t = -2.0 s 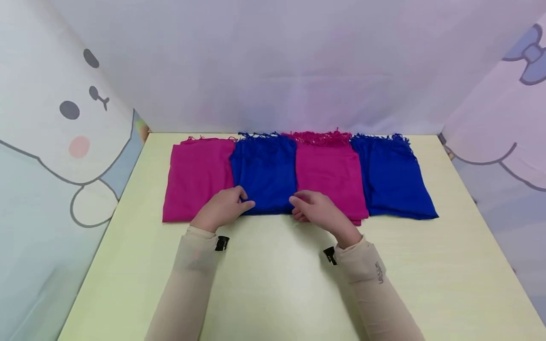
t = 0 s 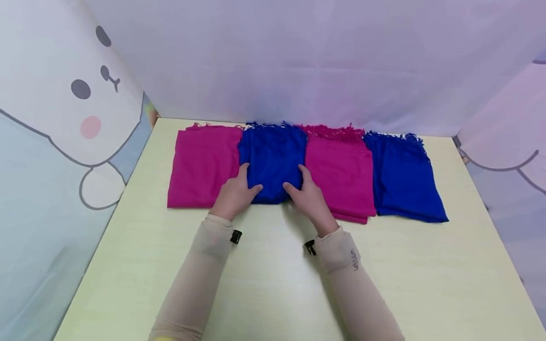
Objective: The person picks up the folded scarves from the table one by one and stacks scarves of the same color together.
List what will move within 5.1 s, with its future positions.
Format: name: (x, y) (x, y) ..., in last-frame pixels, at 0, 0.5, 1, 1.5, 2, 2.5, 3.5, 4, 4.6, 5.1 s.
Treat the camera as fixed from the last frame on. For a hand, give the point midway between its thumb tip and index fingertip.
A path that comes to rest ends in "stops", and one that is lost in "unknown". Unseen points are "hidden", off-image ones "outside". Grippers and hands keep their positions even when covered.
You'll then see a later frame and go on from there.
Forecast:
folded blue fringed scarf: (273, 163) (273, 162) (273, 162) (274, 162) (274, 159) (275, 158) (273, 164) (271, 171) (270, 175) (270, 181)
left hand: (252, 173) (246, 168) (254, 168) (255, 166) (259, 167) (258, 165) (255, 173) (253, 183) (249, 193) (249, 190)
right hand: (293, 173) (288, 176) (291, 173) (294, 169) (295, 164) (300, 162) (295, 174) (293, 181) (291, 188) (292, 189)

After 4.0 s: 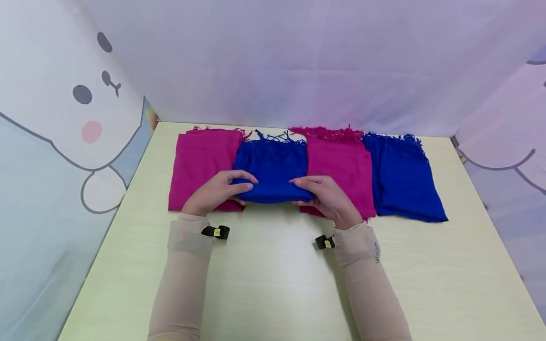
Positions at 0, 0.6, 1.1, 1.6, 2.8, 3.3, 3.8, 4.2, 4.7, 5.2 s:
folded blue fringed scarf: (271, 172) (271, 177) (271, 182) (273, 191) stops
folded blue fringed scarf: (404, 177) (404, 177) (404, 177) (404, 177) (404, 177) (404, 177) (406, 178) (405, 177) (411, 183) (412, 190)
left hand: (253, 185) (250, 194) (250, 191) (261, 173) (387, 198) (392, 205) (386, 198) (388, 193) (397, 197) (409, 197)
right hand: (294, 182) (292, 189) (292, 190) (313, 178) (447, 199) (452, 207) (452, 197) (440, 191) (450, 200) (446, 212)

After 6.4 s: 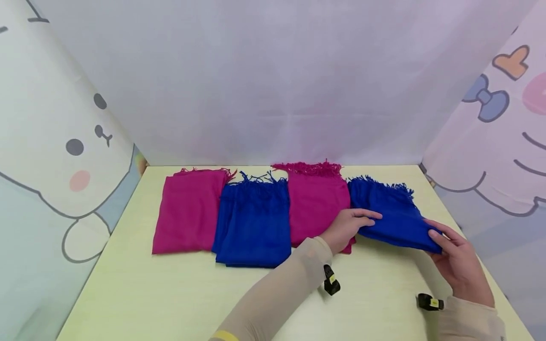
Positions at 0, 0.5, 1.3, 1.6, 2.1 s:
folded blue fringed scarf: (391, 217) (398, 221) (380, 212) (364, 204) (327, 194)
left hand: (382, 220) (380, 215) (351, 199) (337, 191) (306, 184)
right hand: (435, 230) (442, 227) (416, 220) (405, 211) (369, 197)

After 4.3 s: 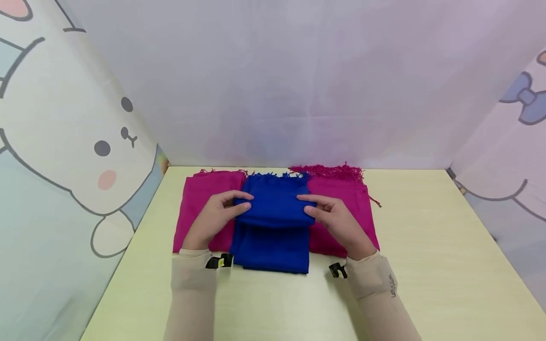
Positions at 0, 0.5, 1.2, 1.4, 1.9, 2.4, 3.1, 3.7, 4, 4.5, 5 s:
folded blue fringed scarf: (276, 202) (275, 212) (274, 219) stops
left hand: (249, 203) (248, 226) (252, 238) (253, 241) (256, 247) (294, 217) (324, 239) (322, 235) (323, 236) (327, 234) (325, 227)
right hand: (303, 205) (301, 221) (298, 235) (298, 239) (298, 249) (333, 223) (360, 227) (368, 229) (367, 229) (369, 226) (374, 201)

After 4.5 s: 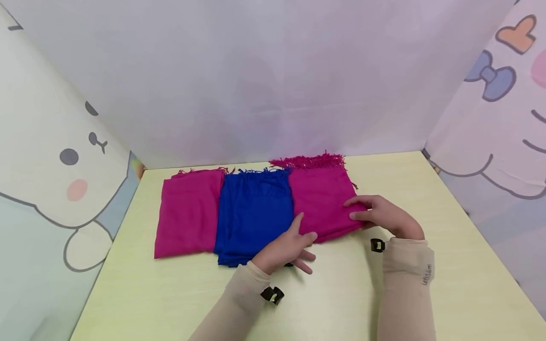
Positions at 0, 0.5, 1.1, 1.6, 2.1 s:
folded magenta fringed scarf: (325, 201) (322, 193) (322, 191) (322, 186) (325, 185)
left hand: (309, 225) (306, 218) (299, 202) (300, 192) (309, 190)
right hand: (350, 214) (352, 188) (347, 195) (349, 184) (358, 184)

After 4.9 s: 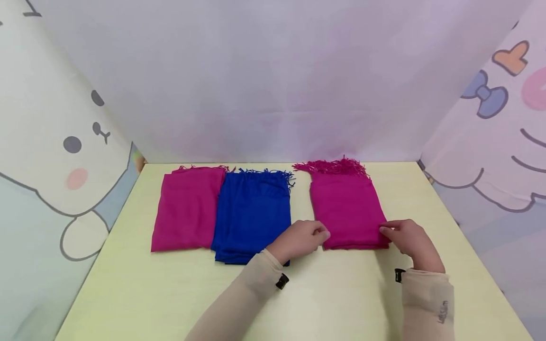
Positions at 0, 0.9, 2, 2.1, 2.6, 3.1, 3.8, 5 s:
folded magenta fringed scarf: (189, 208) (189, 208) (187, 205) (186, 205) (187, 201) (187, 195) (184, 200) (172, 191)
left hand: (329, 240) (181, 196) (161, 220) (162, 224) (158, 212) (148, 199) (150, 214) (134, 189)
right hand: (385, 231) (249, 222) (197, 235) (199, 235) (201, 233) (202, 214) (190, 213) (199, 188)

